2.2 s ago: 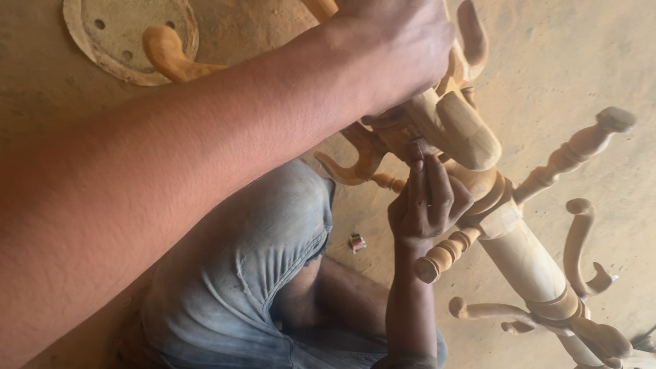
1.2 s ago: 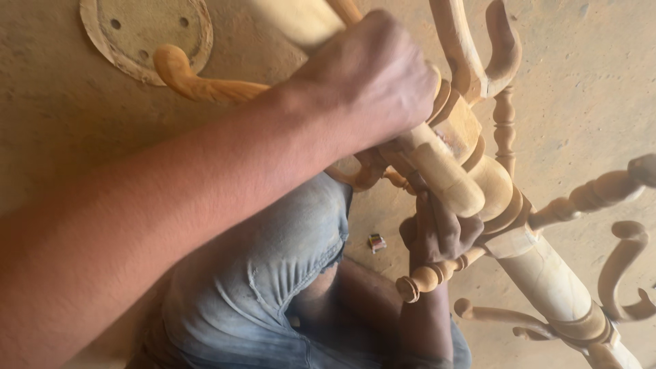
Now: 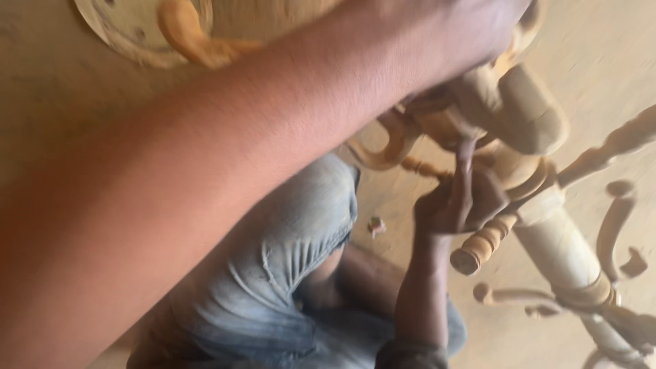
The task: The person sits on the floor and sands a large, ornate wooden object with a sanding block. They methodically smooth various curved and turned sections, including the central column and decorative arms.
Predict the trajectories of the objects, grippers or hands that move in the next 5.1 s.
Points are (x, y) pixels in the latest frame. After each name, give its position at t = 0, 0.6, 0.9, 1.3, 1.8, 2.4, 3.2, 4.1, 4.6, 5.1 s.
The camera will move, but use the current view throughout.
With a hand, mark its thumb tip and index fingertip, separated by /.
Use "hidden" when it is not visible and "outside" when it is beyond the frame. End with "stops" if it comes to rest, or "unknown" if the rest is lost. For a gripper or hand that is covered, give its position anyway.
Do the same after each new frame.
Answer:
ornate wooden coat stand: (537, 203) (536, 202) (536, 206) (535, 211) (532, 201) (528, 189) (520, 192) hidden hidden (525, 215)
folded reddish sandpaper with green backing: (463, 144) (452, 116) (455, 120) (450, 133) (410, 192) (361, 263) (350, 279) (344, 233) (397, 252) (398, 267)
left hand: (429, 31)/(440, 12) (428, 37)/(447, 12) (425, 56)/(442, 24) (408, 71)/(418, 37) unknown
right hand: (455, 167)/(461, 146) (460, 155)/(468, 152) (464, 139)/(466, 140) (457, 135)/(453, 138) (442, 140)/(440, 144) (374, 259)/(386, 286) (358, 269)/(379, 292) (382, 261)/(373, 243) (416, 259)/(380, 257) (387, 261)/(376, 286)

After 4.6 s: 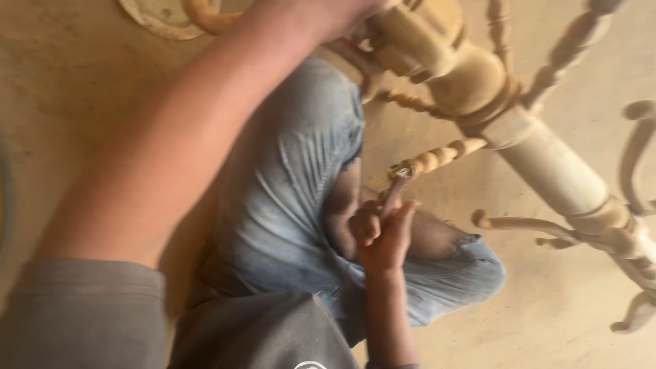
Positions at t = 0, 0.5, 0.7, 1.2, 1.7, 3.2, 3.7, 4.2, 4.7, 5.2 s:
ornate wooden coat stand: hidden (495, 137) (484, 155) (481, 161) stops
folded reddish sandpaper with green backing: (393, 197) (395, 208) (386, 208) (368, 203) (314, 205) (299, 211) (296, 222) (302, 217) (317, 214) (322, 229)
right hand: (412, 200)/(378, 202) (386, 207)/(377, 225) (379, 207)/(372, 224) (386, 207)/(353, 211) (316, 226)/(315, 208) (308, 231)/(317, 211) (318, 225)/(315, 220) (321, 226)/(312, 220) (326, 230)/(318, 226) (323, 216)/(323, 208)

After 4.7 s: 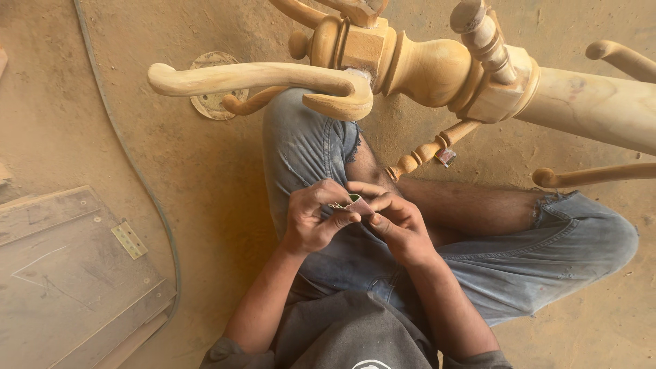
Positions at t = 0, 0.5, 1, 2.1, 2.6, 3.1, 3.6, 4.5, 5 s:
folded reddish sandpaper with green backing: (357, 206) (368, 220) (402, 238) (380, 192) (377, 213) (385, 213) (384, 211) (389, 214) (382, 208)
left hand: (361, 220)/(348, 203) (371, 215)/(371, 210) (389, 241)/(394, 231) (384, 204)/(383, 185) (374, 223)/(366, 203) (373, 226)/(364, 199) (361, 188)/(350, 212) (362, 213)/(367, 198) (356, 206)/(366, 190)
right hand: (374, 221)/(367, 219) (372, 209)/(369, 202) (392, 223)/(390, 219) (396, 201)/(411, 195) (393, 216)/(413, 211) (401, 229)/(417, 208) (395, 228)/(422, 196) (389, 219)/(412, 202) (384, 220)/(411, 202)

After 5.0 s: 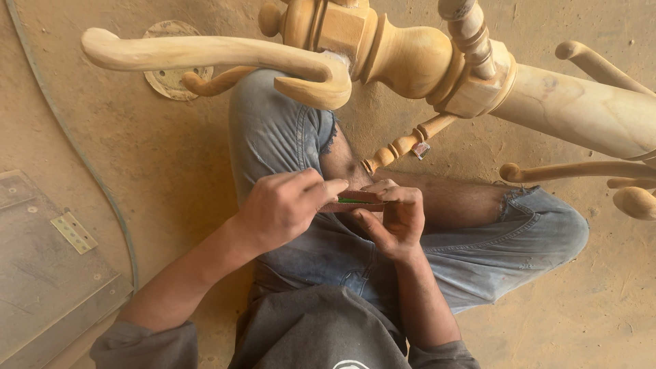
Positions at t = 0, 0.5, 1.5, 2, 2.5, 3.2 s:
folded reddish sandpaper with green backing: (356, 201) (346, 195) (353, 199) (344, 202) (343, 196) (364, 197)
left hand: (330, 198)/(341, 182) (333, 189)/(339, 181) (345, 211)/(348, 198) (344, 206)/(351, 177) (336, 206)/(339, 158) (349, 202)/(344, 172)
right hand: (357, 212)/(385, 195) (354, 205)/(371, 200) (375, 199)/(392, 182) (371, 205)/(370, 200) (367, 213)/(370, 203) (382, 202)/(397, 181)

